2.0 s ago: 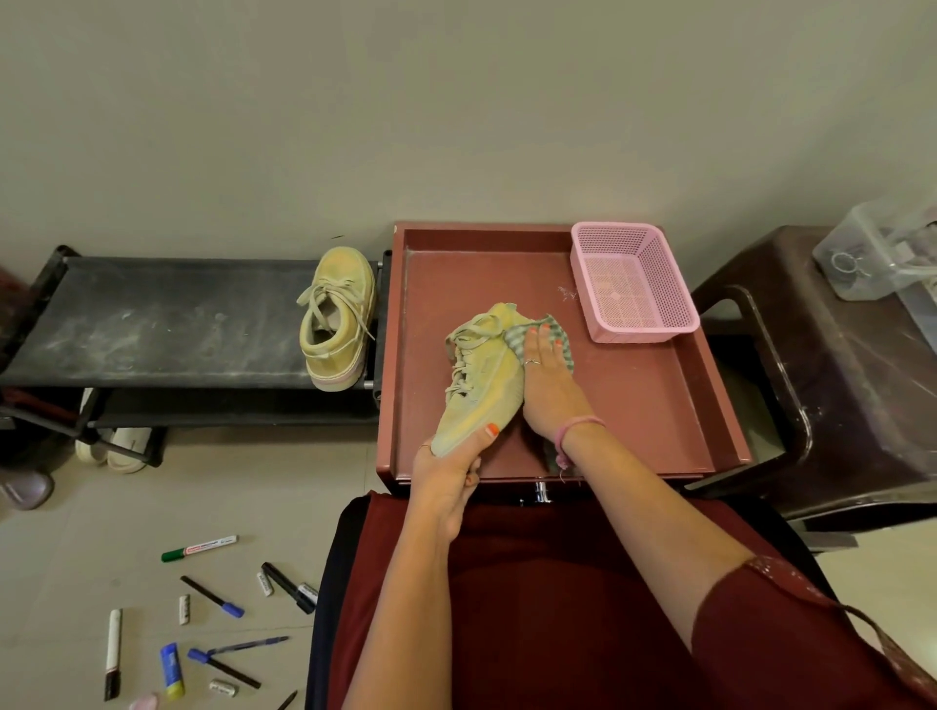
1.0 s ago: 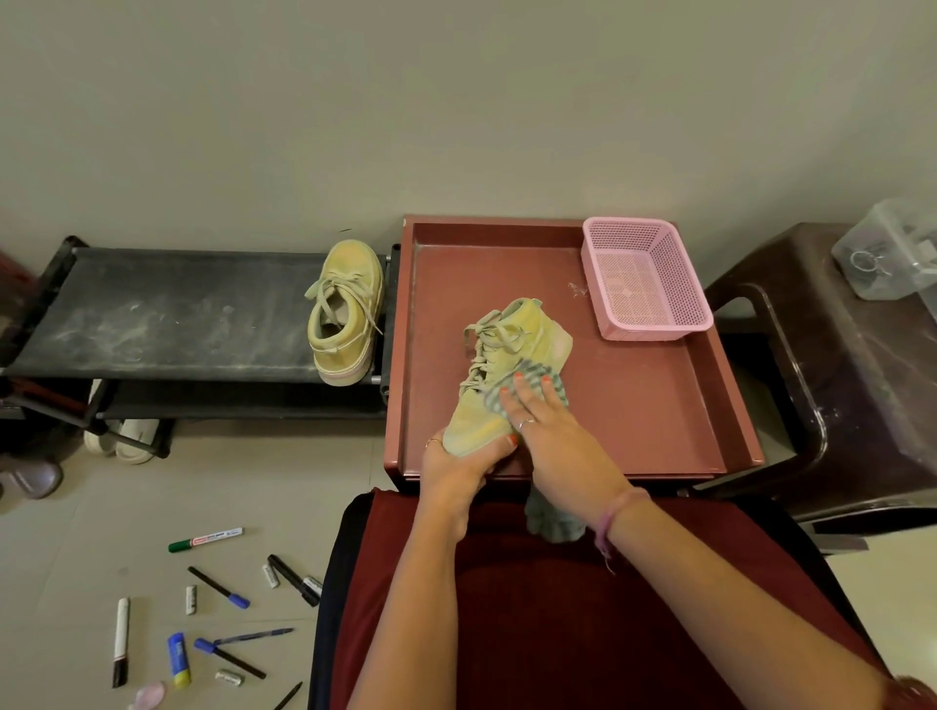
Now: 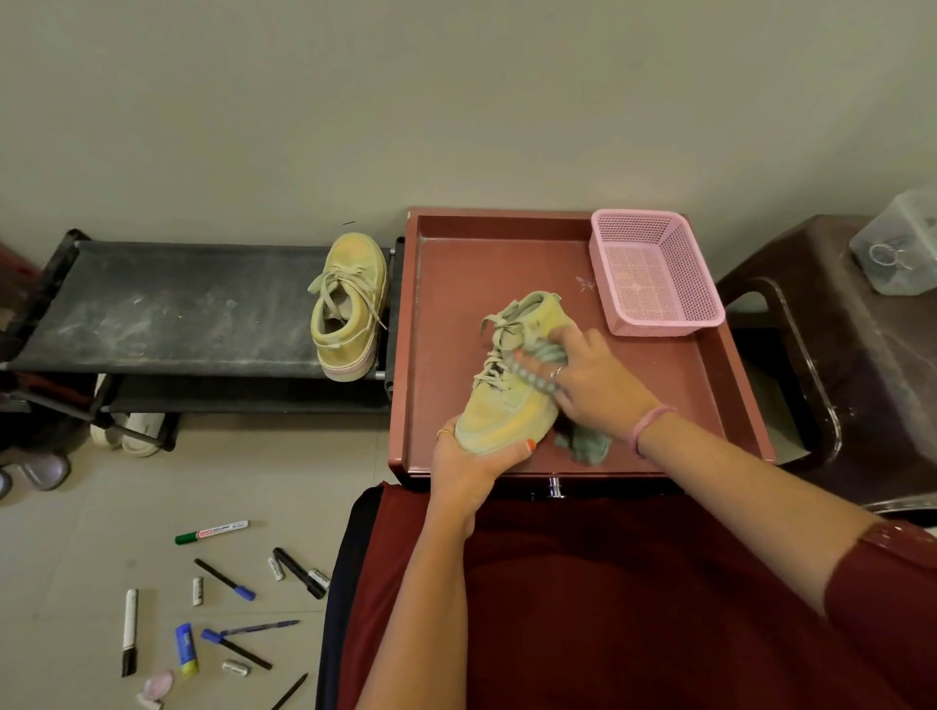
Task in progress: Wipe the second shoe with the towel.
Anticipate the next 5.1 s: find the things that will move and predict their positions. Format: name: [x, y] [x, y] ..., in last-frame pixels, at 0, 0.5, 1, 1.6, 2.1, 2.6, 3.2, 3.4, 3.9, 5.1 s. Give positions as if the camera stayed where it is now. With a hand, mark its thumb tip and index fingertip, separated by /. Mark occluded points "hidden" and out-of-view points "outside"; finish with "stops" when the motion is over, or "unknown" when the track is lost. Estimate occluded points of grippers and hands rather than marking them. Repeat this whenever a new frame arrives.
yellow lace-up sneaker: [512, 376] [512, 372] [510, 378] [509, 377] [506, 378] [509, 371] [513, 377] [538, 385] [554, 384] [529, 410]
green striped towel: [550, 381] [547, 375] [568, 359] [553, 408] [559, 368] [546, 452] [654, 389] [639, 373] [660, 416] [627, 407]
left hand: [535, 447]/[492, 414] [524, 440]/[499, 420] [511, 445]/[484, 431] [505, 440]/[489, 433] [509, 438]/[493, 433] [498, 429]/[479, 428] [461, 439]/[458, 430] [478, 442]/[470, 434] [460, 395]/[494, 398] [520, 411]/[529, 417]
right hand: [549, 384]/[543, 367] [565, 394]/[537, 351] [586, 373]/[565, 318] [573, 415]/[549, 354] [578, 352]/[567, 306] [573, 438]/[530, 385] [665, 359]/[663, 326] [635, 339]/[626, 313] [640, 396]/[667, 363] [605, 420]/[610, 376]

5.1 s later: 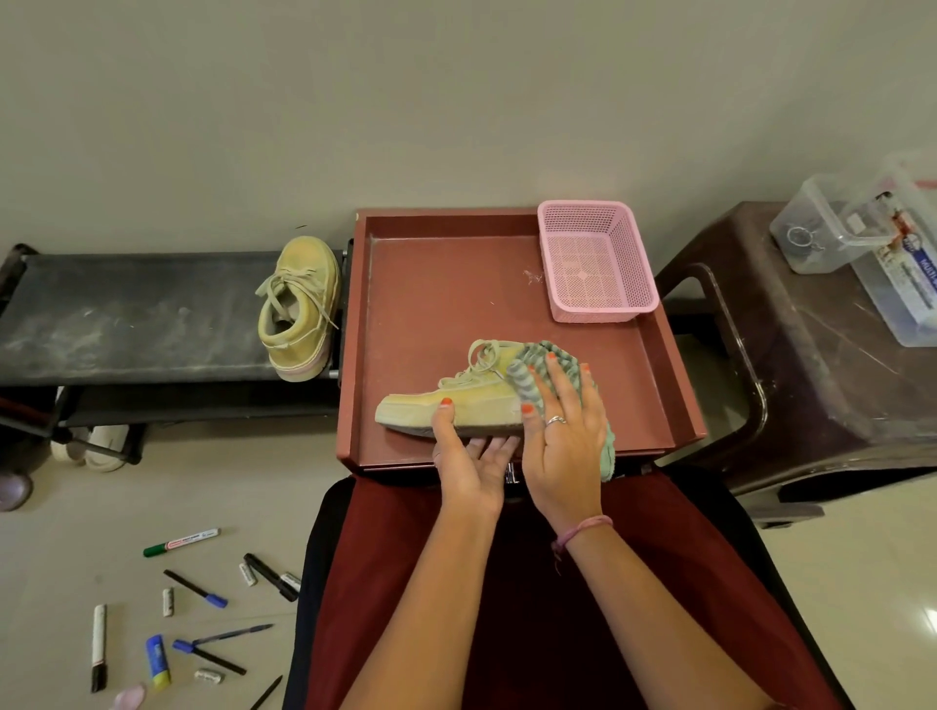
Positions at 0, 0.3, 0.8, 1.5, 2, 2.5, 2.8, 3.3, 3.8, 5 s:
yellow lace-up sneaker: [471, 398] [473, 392] [460, 389] [488, 377] [480, 363] [461, 372] [450, 363] [450, 375] [447, 378] [484, 396]
green striped towel: [553, 388] [554, 393] [534, 386] [568, 388] [544, 402] [510, 388] [532, 393] [506, 366] [524, 391] [518, 369]
left hand: [460, 399]/[475, 406] [451, 399]/[463, 407] [440, 391]/[434, 401] [445, 385]/[471, 394] [442, 382]/[492, 380] [424, 380]/[455, 388] [422, 385]/[468, 380] [414, 380]/[455, 396] [426, 388]/[466, 395] [458, 398]/[495, 385]
right hand: [533, 402]/[538, 361] [562, 379]/[564, 348] [510, 410]/[498, 368] [582, 372]/[562, 353] [469, 448]/[462, 415] [511, 427]/[494, 379] [469, 471]/[469, 435] [497, 397]/[492, 352] [493, 418]/[486, 370] [507, 392]/[504, 345]

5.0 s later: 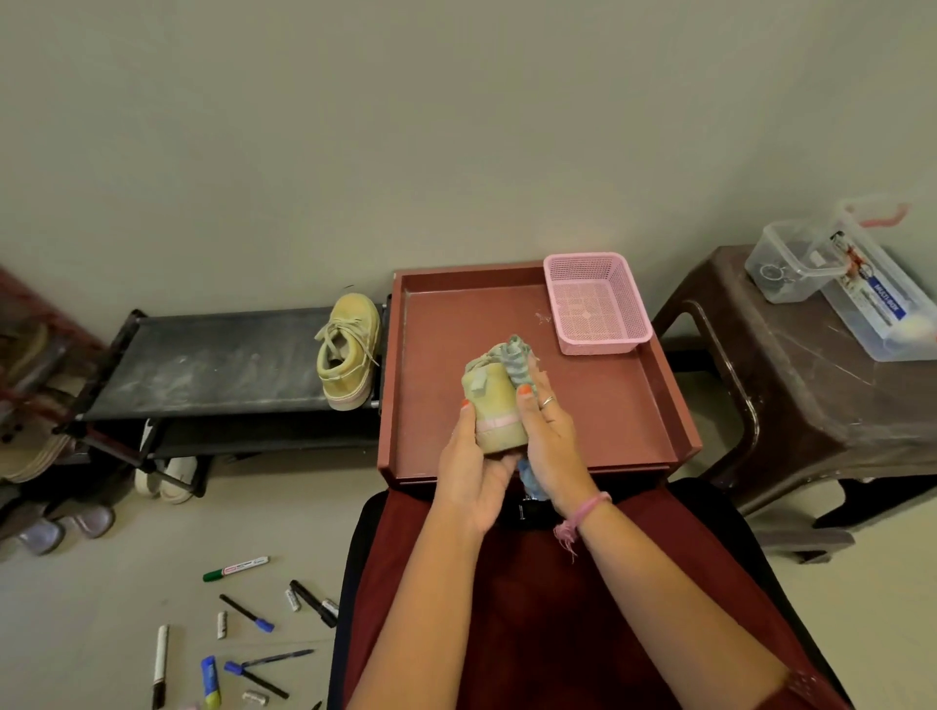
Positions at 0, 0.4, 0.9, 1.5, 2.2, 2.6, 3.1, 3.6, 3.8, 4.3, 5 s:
yellow lace-up sneaker: [493, 401] [468, 417] [466, 399] [455, 416] [469, 413] [470, 421] [473, 418] [492, 425] [497, 422] [498, 423] [518, 420]
green striped towel: [518, 378] [487, 399] [451, 426] [505, 398] [470, 422] [470, 394] [520, 385] [543, 424] [550, 403] [509, 384] [539, 367]
left hand: [473, 404]/[503, 394] [442, 425]/[471, 411] [425, 447]/[448, 431] [451, 444]/[447, 427] [485, 455]/[468, 431] [487, 462]/[469, 435] [491, 461]/[467, 430] [499, 476]/[470, 434] [500, 477]/[470, 433] [502, 481]/[478, 419] [514, 490]/[484, 416]
right hand: [510, 395]/[507, 360] [485, 426]/[476, 388] [436, 458]/[421, 421] [507, 375]/[503, 354] [478, 435]/[469, 406] [482, 412]/[465, 392] [536, 391]/[524, 371] [548, 390]/[528, 379] [551, 372]/[531, 362] [522, 379]/[500, 375] [528, 356]/[511, 359]

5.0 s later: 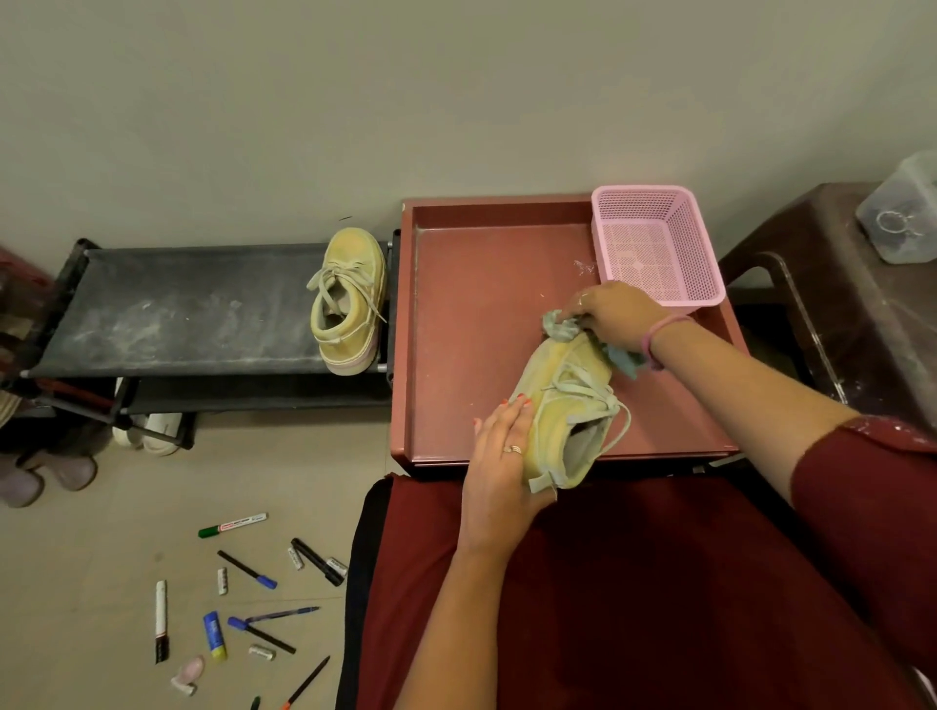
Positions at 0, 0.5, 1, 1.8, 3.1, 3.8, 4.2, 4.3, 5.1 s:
yellow lace-up sneaker: [567, 405] [559, 414] [545, 399] [517, 388] [497, 380] [483, 373] [483, 382] [477, 381] [488, 377]
green striped towel: [589, 335] [545, 357] [607, 373] [567, 403] [562, 348] [514, 404] [525, 306] [518, 307] [520, 330]
left hand: [557, 489]/[524, 400] [551, 483]/[518, 400] [550, 468]/[510, 405] [530, 439]/[502, 412] [513, 423]/[485, 405] [471, 409]/[483, 400] [476, 408]/[474, 401] [473, 409]/[476, 398] [491, 405]/[484, 400]
right hand: [575, 321]/[552, 323] [557, 347]/[530, 350] [628, 354]/[589, 334] [575, 387]/[567, 356] [563, 310]/[547, 291] [539, 444]/[509, 377] [546, 339]/[522, 298] [538, 344]/[518, 303] [548, 368]/[528, 337]

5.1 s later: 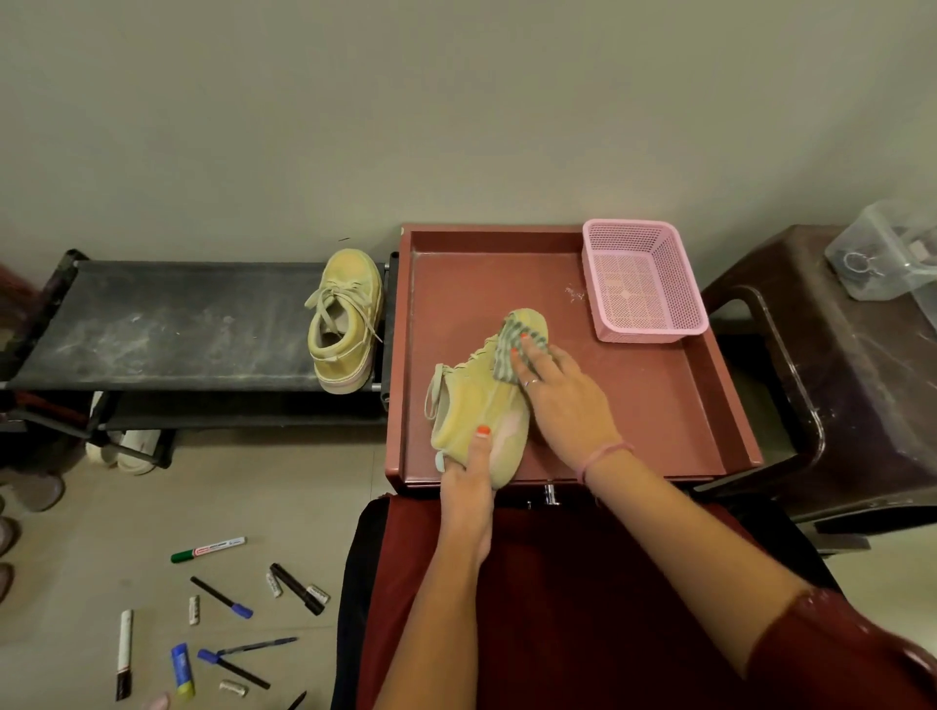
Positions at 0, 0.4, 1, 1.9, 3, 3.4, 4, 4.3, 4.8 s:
yellow lace-up sneaker: [485, 398] [499, 391] [502, 393] [501, 393] [508, 398] [505, 398] [503, 396] stops
green striped towel: [517, 353] [496, 384] [514, 425] [500, 404] [563, 352] [551, 421] [560, 341] [548, 422] [595, 463]
left hand: [488, 426]/[480, 421] [497, 434]/[488, 419] [505, 439]/[500, 427] [506, 436]/[494, 416] [512, 439]/[498, 424] [510, 438]/[497, 417] [513, 439]/[495, 420] [509, 440]/[495, 419] [513, 429]/[488, 416]
right hand: [543, 390]/[524, 360] [508, 448]/[483, 402] [494, 407]/[473, 394] [519, 423]/[499, 402] [569, 337]/[561, 330] [545, 392]/[533, 373] [564, 330]/[549, 320] [545, 407]/[526, 376] [600, 421]/[599, 389]

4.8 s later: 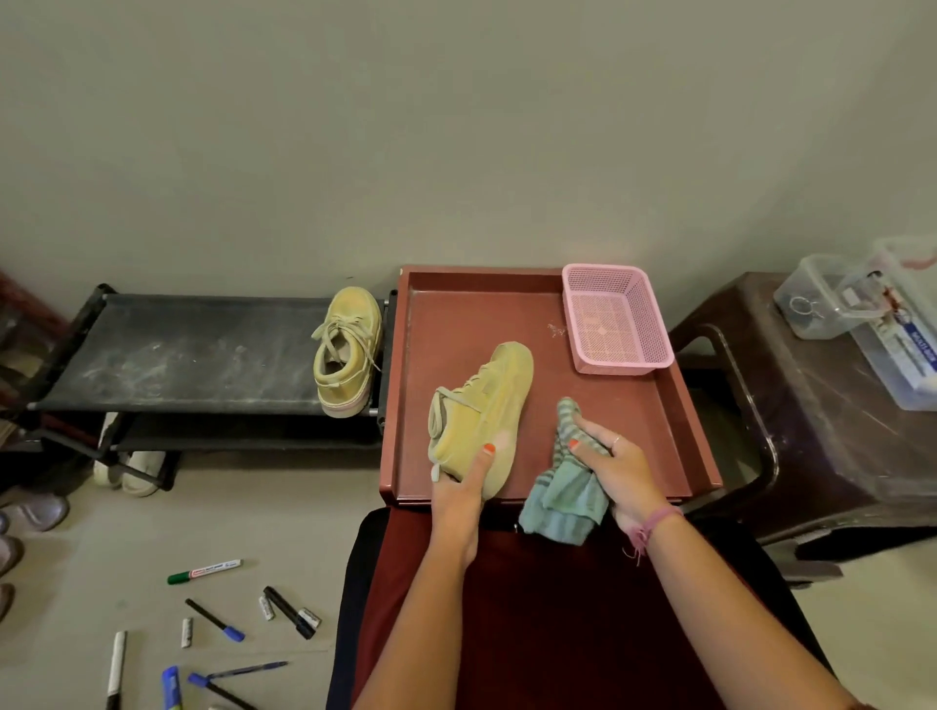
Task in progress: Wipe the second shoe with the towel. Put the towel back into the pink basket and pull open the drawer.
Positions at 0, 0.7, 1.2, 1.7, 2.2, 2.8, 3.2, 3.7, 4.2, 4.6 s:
yellow lace-up sneaker: [482, 414] [342, 376] [257, 341] [286, 343] [289, 349] stops
green striped towel: [567, 480] [544, 437] [491, 422] [485, 415] [495, 410] [557, 401] [611, 420] [637, 421] [655, 410] [657, 406]
left hand: [493, 449]/[473, 438] [364, 436]/[308, 410] [280, 378]/[232, 363] [312, 380]/[269, 363] [312, 412]/[268, 393] [514, 407]/[487, 373] [581, 384]/[566, 377] [667, 435]/[640, 401] [651, 397]/[604, 369] [659, 412]/[622, 358]
right hand: [570, 443]/[570, 414] [564, 398]/[547, 400] [508, 387]/[494, 389] [507, 393]/[493, 392] [509, 382]/[497, 382] [569, 395]/[568, 363] [638, 381]/[616, 365] [663, 350]/[641, 332] [682, 337]/[694, 305] [665, 389]/[662, 329]

